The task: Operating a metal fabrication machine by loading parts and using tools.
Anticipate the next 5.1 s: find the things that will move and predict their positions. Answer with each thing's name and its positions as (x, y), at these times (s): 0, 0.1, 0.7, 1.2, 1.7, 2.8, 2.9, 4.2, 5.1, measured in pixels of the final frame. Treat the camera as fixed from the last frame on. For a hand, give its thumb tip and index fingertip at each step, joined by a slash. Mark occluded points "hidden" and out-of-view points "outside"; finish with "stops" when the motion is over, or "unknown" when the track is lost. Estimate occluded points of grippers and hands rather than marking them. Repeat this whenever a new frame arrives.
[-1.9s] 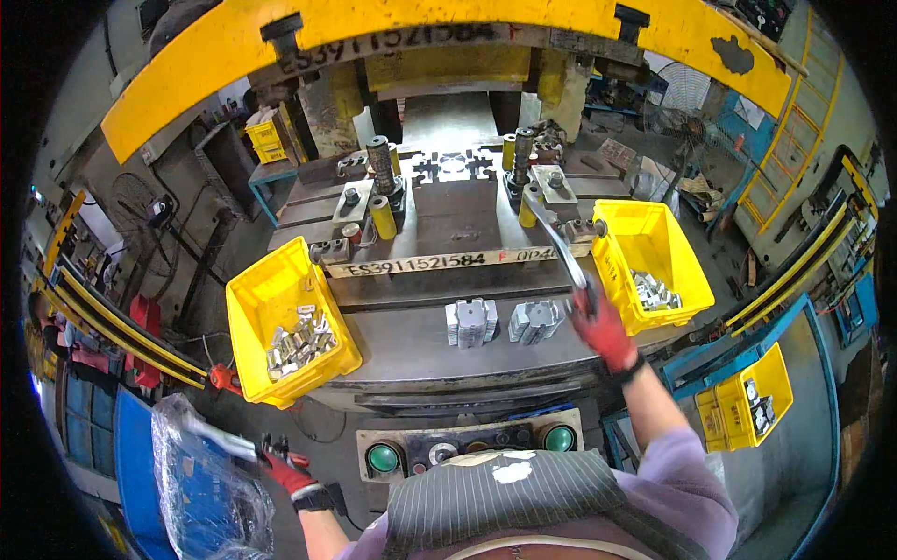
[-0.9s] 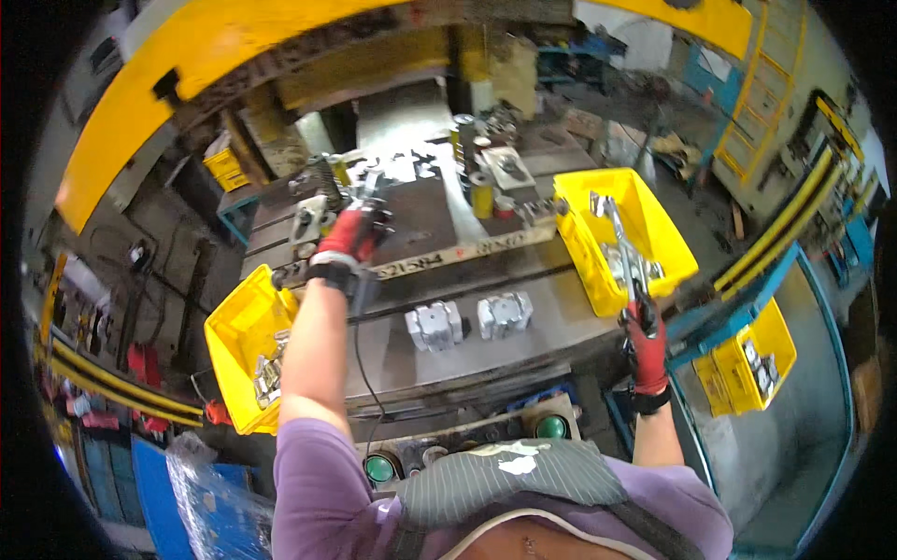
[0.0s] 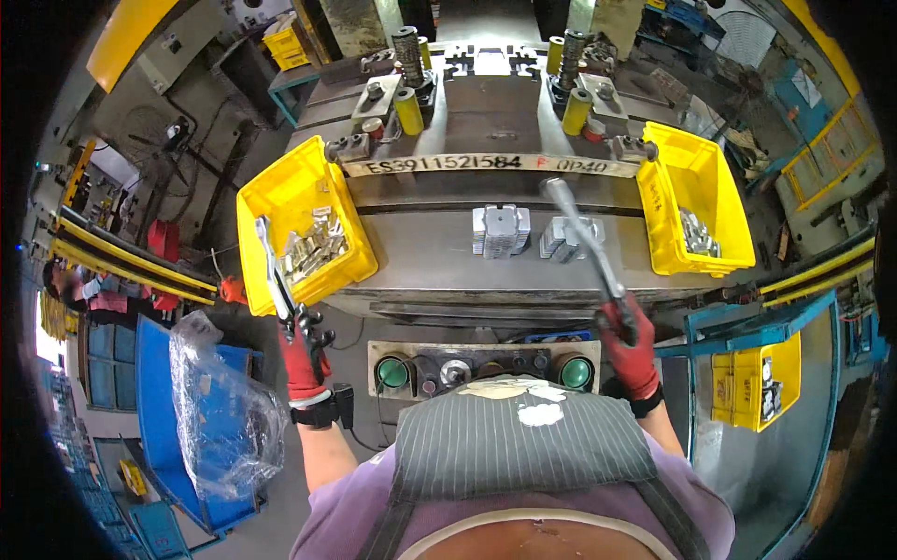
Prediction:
long silver locking pliers: (276, 277) (288, 259) (420, 266) (424, 271) (338, 280) (366, 342) (365, 344) (385, 199) (441, 117)
long silver locking pliers: (591, 246) (561, 254) (542, 72) (532, 79) (512, 78) (606, 351) (606, 351) (530, 69) (709, 273)
flat metal blank: (500, 221) (500, 221) (494, 61) (491, 63) (482, 61) (495, 65) (495, 65) hidden hidden
left hand: (301, 311)/(306, 306) (317, 302)/(321, 296) (417, 316)/(417, 308) (429, 321)/(425, 308) (363, 325)/(356, 318) (391, 376)/(375, 364) (387, 378)/(373, 365) (392, 255)/(385, 231) (435, 166)/(439, 158)
right hand: (605, 327)/(620, 290) (587, 332)/(599, 291) (555, 107)/(563, 97) (541, 107)/(548, 97) (535, 99)/(528, 114) (587, 383)/(591, 379) (587, 384)/(591, 380) (528, 109)/(536, 98) (687, 317)/(703, 303)

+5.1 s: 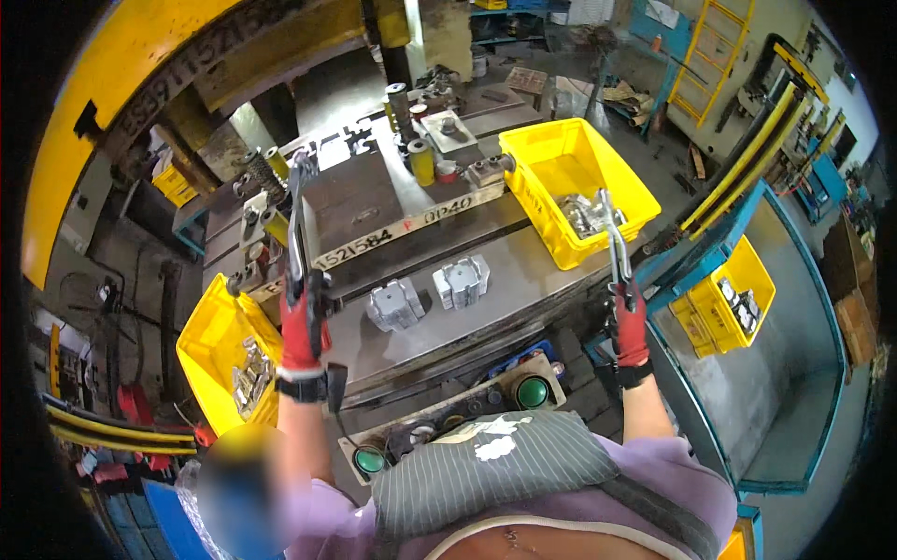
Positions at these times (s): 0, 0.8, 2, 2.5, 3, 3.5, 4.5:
long silver locking pliers: (297, 231) (273, 378) (330, 359) (249, 477) (338, 447) (339, 442) (224, 432)
long silver locking pliers: (617, 245) (449, 319) (357, 165) (522, 207) (544, 356) (554, 352) (369, 179)
flat metal blank: hidden (391, 298) (328, 149) (333, 145) (333, 145) (333, 145) hidden
left hand: (309, 278)/(311, 267) (305, 420)/(287, 407) (356, 407)/(332, 389) (284, 482)/(283, 482) (368, 467)/(357, 460) (373, 460)/(360, 460) (260, 444)/(252, 436)
right hand: (613, 296)/(624, 274) (494, 371)/(489, 330) (370, 160)/(367, 178) (521, 277)/(522, 254) (555, 388)/(560, 371) (555, 384)/(562, 370) (399, 233)/(399, 189)

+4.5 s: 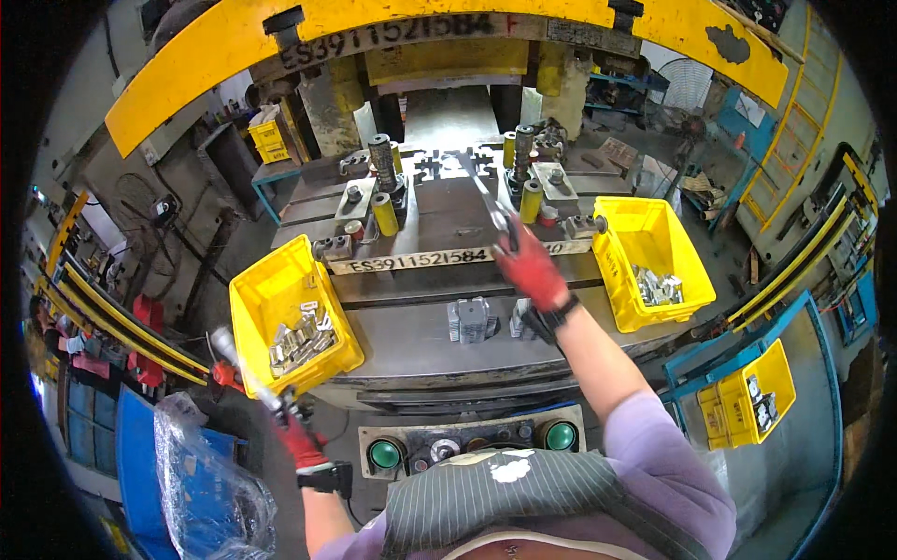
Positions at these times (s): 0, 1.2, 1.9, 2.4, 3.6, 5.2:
long silver locking pliers: (252, 378) (422, 202) (292, 356) (409, 347) (292, 383) (294, 467)
long silver locking pliers: (489, 200) (665, 326) (553, 325) (500, 257) (550, 195) (620, 387)
flat metal blank: hidden hidden (473, 312) (454, 208) (456, 160) (456, 160)
left hand: (286, 402)/(279, 393) (423, 246)/(425, 235) (321, 397)/(311, 382) (418, 388)/(406, 367) (323, 417)/(315, 408) (319, 466)/(325, 464)
right hand: (501, 255)/(511, 218) (658, 359)/(663, 352) (561, 390)/(567, 374) (520, 330)/(529, 293) (536, 254)/(533, 240) (595, 430)/(609, 414)

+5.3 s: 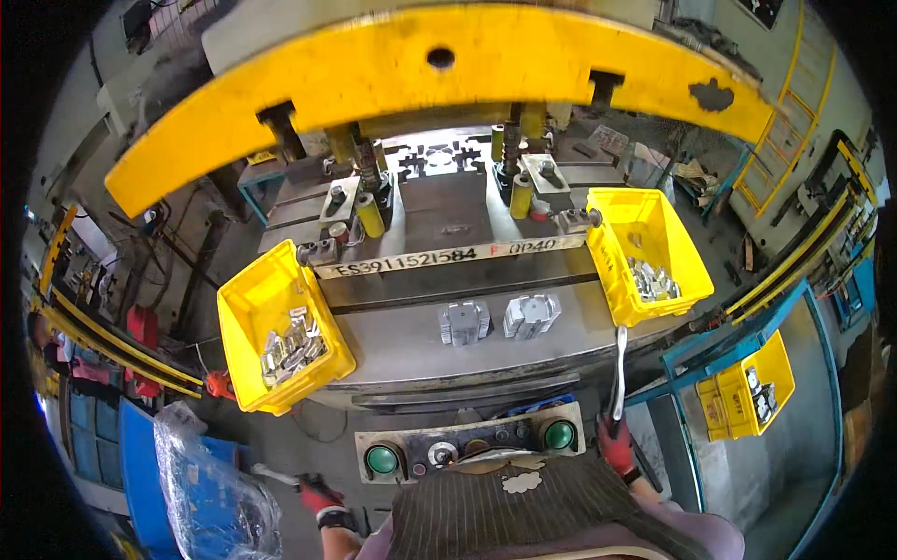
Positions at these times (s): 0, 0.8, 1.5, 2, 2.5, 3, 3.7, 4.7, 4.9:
long silver locking pliers: (282, 477) (410, 209) (404, 184) (337, 262) (275, 370) (405, 348) (404, 362) (253, 431) (304, 463)
long silver locking pliers: (618, 377) (492, 167) (668, 305) (631, 298) (514, 329) (486, 227) (462, 172) (577, 214) (624, 370)
flat metal blank: hidden hidden hidden hidden (464, 316) (440, 166) (431, 159) (442, 158) (442, 158)
small stamped metal bracket: hidden hidden (424, 148) (322, 182) hidden hidden hidden hidden hidden
left hand: (303, 476)/(310, 472) (410, 247)/(405, 223) (397, 195)/(411, 191) (360, 322)/(349, 299) (309, 407)/(295, 394) (409, 395)/(398, 376) (409, 409)/(398, 391) (285, 448)/(285, 447) (327, 468)/(325, 465)
right hand: (597, 425)/(614, 405) (513, 212)/(506, 207) (657, 349)/(667, 336) (618, 361)/(626, 346) (539, 395)/(546, 361) (508, 294)/(516, 258) (471, 201)/(483, 181) (561, 286)/(562, 261) (608, 407)/(615, 398)

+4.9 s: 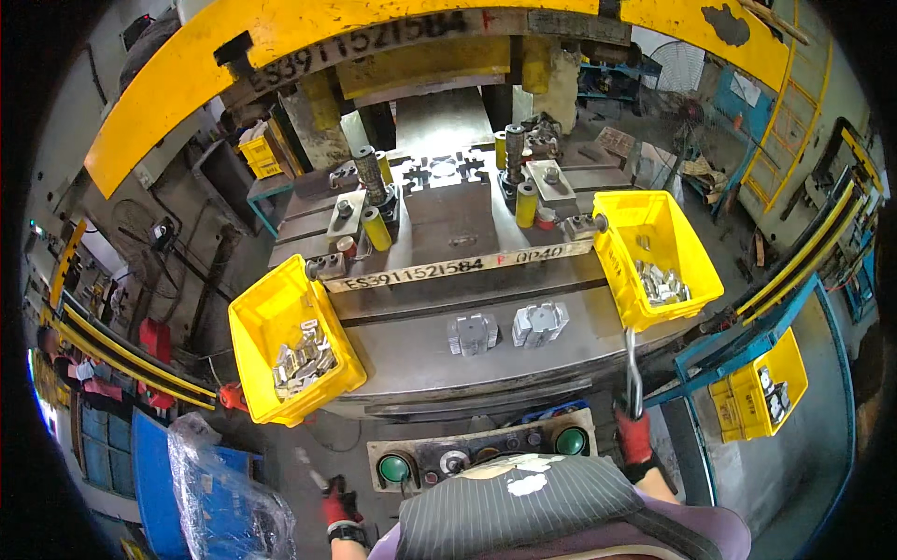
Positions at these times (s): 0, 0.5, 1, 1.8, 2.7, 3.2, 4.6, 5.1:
long silver locking pliers: (315, 475) (357, 447) (360, 447) (238, 451) (425, 188) (379, 302) (418, 375) (397, 367)
long silver locking pliers: (632, 374) (589, 405) (595, 409) (498, 240) (636, 287) (675, 302) (464, 182) (454, 192)
flat metal blank: hidden hidden hidden hidden hidden (472, 329) (443, 173) (437, 168)
left hand: (338, 479)/(337, 476) (385, 478)/(368, 463) (389, 472)/(373, 465) (273, 459)/(284, 456) (425, 202)/(430, 194) (386, 362)/(382, 343) (424, 422)/(412, 409) (405, 417)/(399, 404)
right hand: (617, 412)/(624, 403) (575, 440)/(585, 424) (580, 438)/(583, 441) (523, 306)/(534, 267) (633, 352)/(638, 338) (660, 362)/(671, 347) (480, 205)/(489, 195) (471, 192)/(464, 205)

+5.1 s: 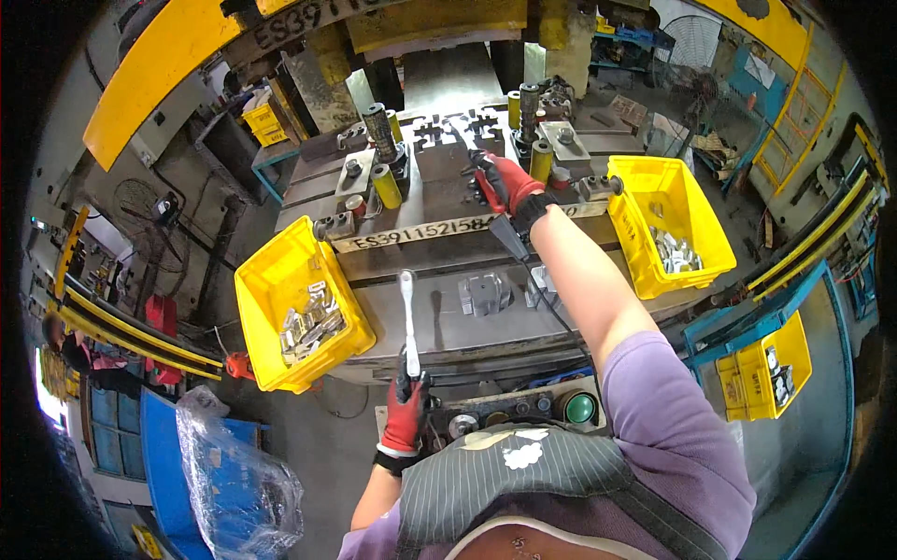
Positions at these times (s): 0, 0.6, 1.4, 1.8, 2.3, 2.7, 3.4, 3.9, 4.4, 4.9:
long silver locking pliers: (409, 328) (321, 443) (371, 417) (371, 419) (295, 428) (408, 358) (423, 230) (441, 132) (306, 270) (260, 340)
long silver locking pliers: (469, 148) (649, 359) (610, 384) (609, 380) (594, 327) (522, 190) (517, 136) (669, 281) (711, 271) (667, 270)
small stamped metal bracket: hidden hidden hidden hidden hidden hidden (486, 91) (655, 223) hidden hidden
left hand: (416, 380)/(411, 366) (343, 451)/(340, 446) (394, 439)/(382, 434) (395, 438)/(386, 433) (339, 442)/(328, 436) (420, 409)/(409, 391) (419, 285)/(408, 258) (444, 161)/(451, 156) (327, 321)/(320, 303) (285, 387)/(281, 377)
right hand: (488, 149)/(480, 162) (631, 390)/(634, 385) (592, 416)/(602, 407) (591, 412)/(598, 407) (596, 390)/(604, 367) (540, 245)/(546, 213) (532, 189)/(531, 179) (664, 344)/(679, 322) (690, 328)/(695, 318) (650, 343)/(656, 332)

